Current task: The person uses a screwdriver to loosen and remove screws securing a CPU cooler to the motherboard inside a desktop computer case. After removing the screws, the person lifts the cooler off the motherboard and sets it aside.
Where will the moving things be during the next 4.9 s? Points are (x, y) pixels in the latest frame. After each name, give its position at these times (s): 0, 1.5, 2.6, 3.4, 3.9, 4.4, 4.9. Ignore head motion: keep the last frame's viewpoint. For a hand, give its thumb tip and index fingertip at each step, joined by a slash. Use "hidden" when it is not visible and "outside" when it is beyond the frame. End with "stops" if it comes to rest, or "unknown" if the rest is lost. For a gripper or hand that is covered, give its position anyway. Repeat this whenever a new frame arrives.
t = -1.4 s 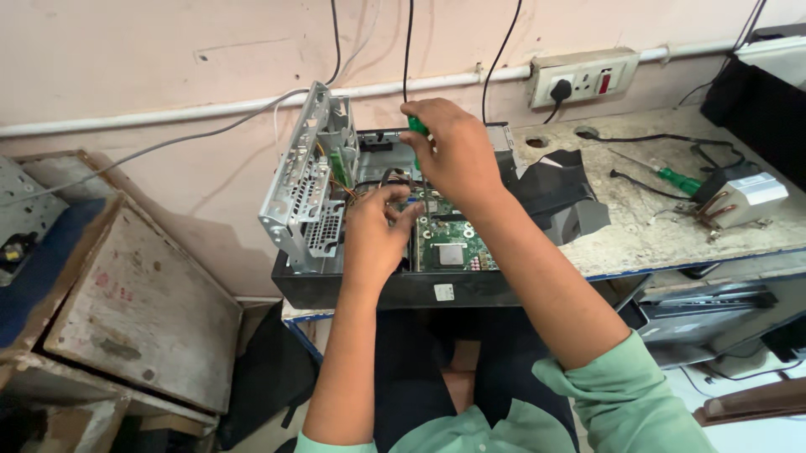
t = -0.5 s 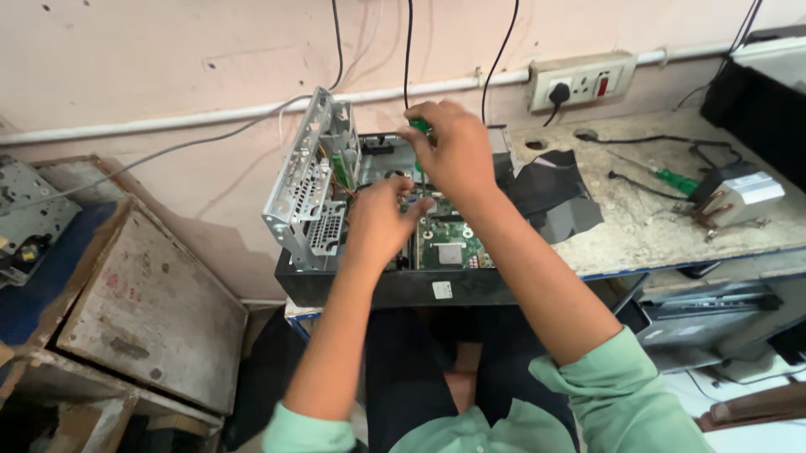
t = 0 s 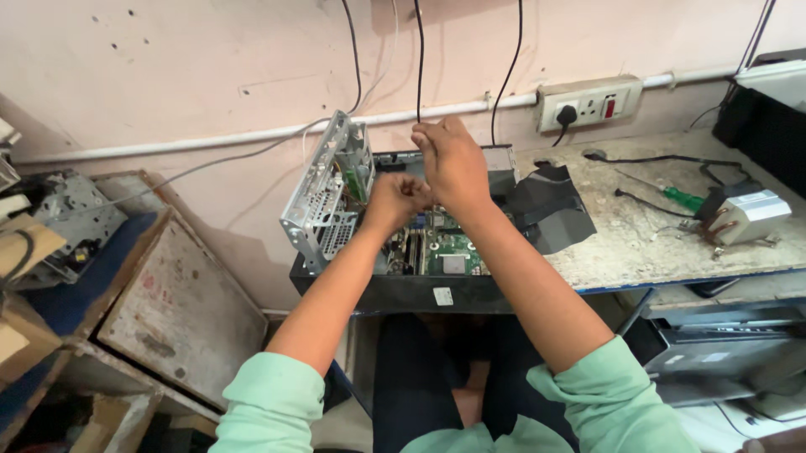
green-handled screwdriver: (431, 180) (439, 173) (434, 176) (433, 177) (445, 178) (456, 179) (467, 179)
left hand: (435, 194)/(432, 197) (446, 212)/(433, 210) (441, 212)/(439, 206) (448, 209)/(446, 202) (455, 196)/(455, 194) (474, 203)/(471, 198) (475, 202)/(476, 198)
right hand: (419, 136)/(417, 128) (416, 157)/(419, 130) (411, 158)/(419, 130) (411, 157)/(424, 131) (432, 138)/(441, 103) (456, 147)/(464, 133) (450, 144)/(462, 137)

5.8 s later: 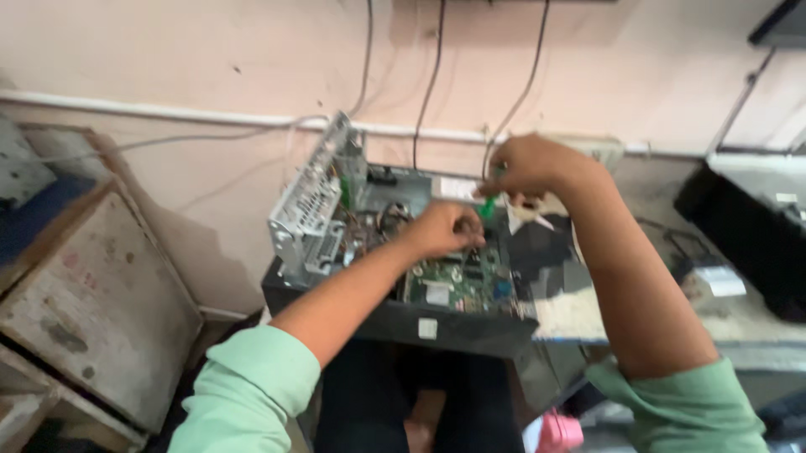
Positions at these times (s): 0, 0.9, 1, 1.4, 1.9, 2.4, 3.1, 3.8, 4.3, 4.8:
green-handled screwdriver: (486, 211) (475, 215) (475, 220) (473, 210) (479, 213) (475, 217) (468, 210) stops
left hand: (480, 241)/(477, 233) (473, 243)/(472, 245) (474, 245)/(472, 247) (477, 240)/(475, 242) (475, 242)/(481, 232) (469, 248)/(459, 245) (469, 249)/(466, 242) (465, 241)/(459, 237) (472, 235)/(474, 233) (477, 240)/(469, 241)
right hand: (485, 195)/(501, 189) (471, 202)/(479, 185) (474, 200)/(498, 180) (464, 177)/(474, 170) (486, 183)/(470, 173) (460, 181)/(462, 172) (467, 189)/(456, 163) (461, 194)/(463, 168) (470, 193)/(455, 182) (462, 196)/(458, 177)

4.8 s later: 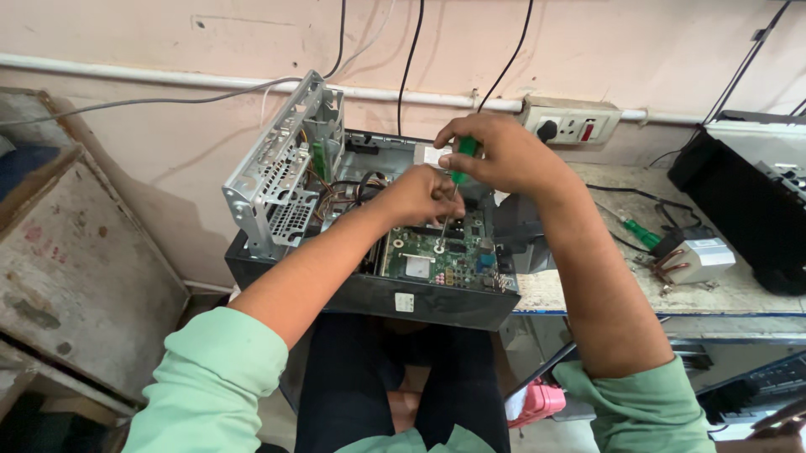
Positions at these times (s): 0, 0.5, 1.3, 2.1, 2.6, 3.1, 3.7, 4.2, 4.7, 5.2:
green-handled screwdriver: (456, 179) (473, 157) (512, 162) (490, 161) (490, 165) (486, 173) (463, 124) (462, 126) (499, 164) (494, 166)
black plastic air shroud: (521, 233) (521, 233) (521, 233) (521, 233) (521, 233) (521, 233) (521, 233) (472, 268) (472, 257) (472, 257)
left hand: (462, 212)/(454, 213) (466, 202)/(469, 169) (440, 228)/(446, 194) (435, 221)/(447, 203) (494, 189)/(486, 184) (494, 192)/(491, 187) (480, 147)/(466, 149) (477, 150)/(466, 150) (502, 191)/(489, 185) (497, 186)/(490, 187)
right hand: (444, 164)/(440, 144) (469, 132)/(463, 121) (512, 135)/(508, 130) (488, 140)/(481, 131) (474, 136)/(465, 125) (480, 157)/(482, 139) (588, 165)/(579, 188) (441, 227)/(429, 209) (493, 128)/(501, 101) (488, 130)/(492, 112)

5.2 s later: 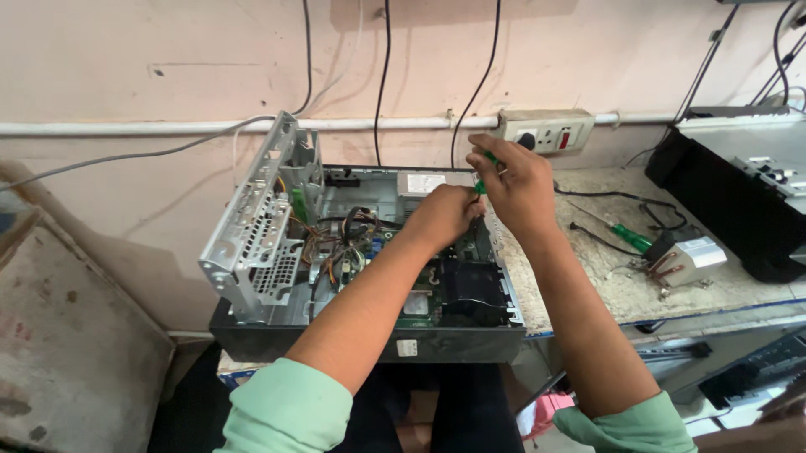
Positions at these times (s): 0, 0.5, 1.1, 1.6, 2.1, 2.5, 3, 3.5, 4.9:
green-handled screwdriver: (480, 189) (477, 182) (479, 189) (486, 178) (484, 171) (482, 177) (486, 178) (480, 175) (383, 172)
left hand: (484, 207)/(477, 207) (475, 205)/(476, 204) (480, 206)/(475, 203) (483, 190)/(482, 190) (483, 194)/(483, 190) (478, 191)/(471, 184) (475, 189)/(469, 190) (473, 190)/(470, 187) (392, 184)/(385, 181)
right hand: (471, 156)/(473, 137) (475, 151)/(471, 132) (488, 156)/(483, 144) (487, 157)/(496, 128) (487, 159)/(495, 132) (468, 169)/(466, 159) (466, 167)/(468, 158) (463, 171)/(467, 157) (373, 131)/(371, 116)

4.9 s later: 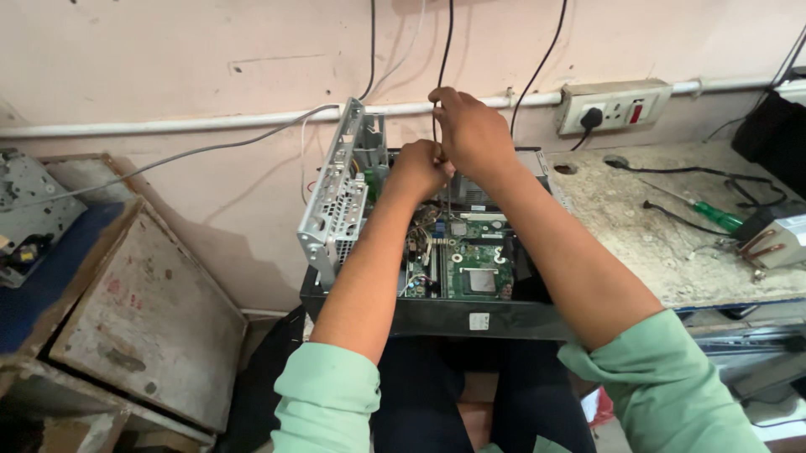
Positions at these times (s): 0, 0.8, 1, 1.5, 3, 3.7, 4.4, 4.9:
green-handled screwdriver: (445, 154) (444, 154) (444, 159) (449, 154) (451, 165) (451, 155) (450, 164) (457, 169)
left hand: (452, 166)/(444, 164) (453, 165)/(443, 175) (450, 170)/(446, 177) (453, 173)/(444, 172) (464, 182)/(457, 174) (460, 181)/(454, 177) (467, 184)/(460, 173) (474, 186)/(475, 179)
right hand: (437, 112)/(435, 98) (438, 119)/(434, 104) (437, 120)/(437, 106) (436, 121)/(434, 106) (438, 120)/(453, 113) (451, 155)/(454, 122) (444, 153)/(446, 119) (454, 123)/(456, 102)

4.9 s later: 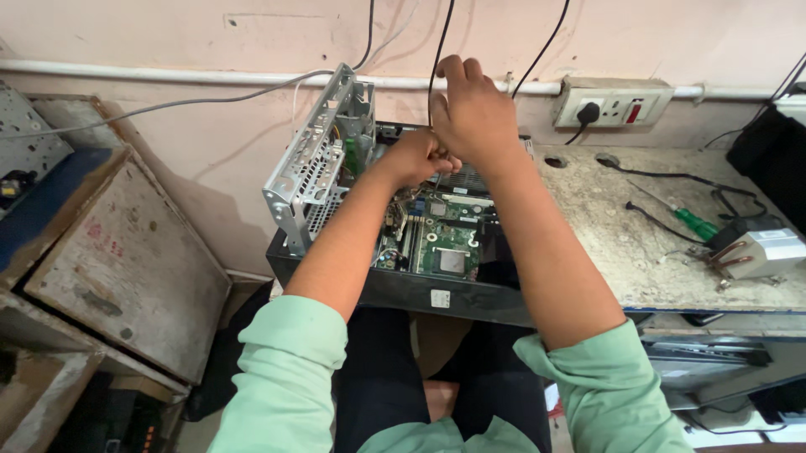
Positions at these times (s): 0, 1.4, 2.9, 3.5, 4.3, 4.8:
green-handled screwdriver: (443, 148) (434, 109) (379, 150) (387, 156) stops
left hand: (460, 168)/(462, 161) (429, 134)/(430, 129) (382, 175)/(387, 177) (403, 168)/(401, 166) (398, 178)/(391, 177) (401, 179)/(390, 175)
right hand: (444, 100)/(447, 79) (440, 69)/(449, 70) (364, 128)/(370, 98) (385, 118)/(374, 97) (390, 118)/(389, 106) (384, 124)/(393, 106)

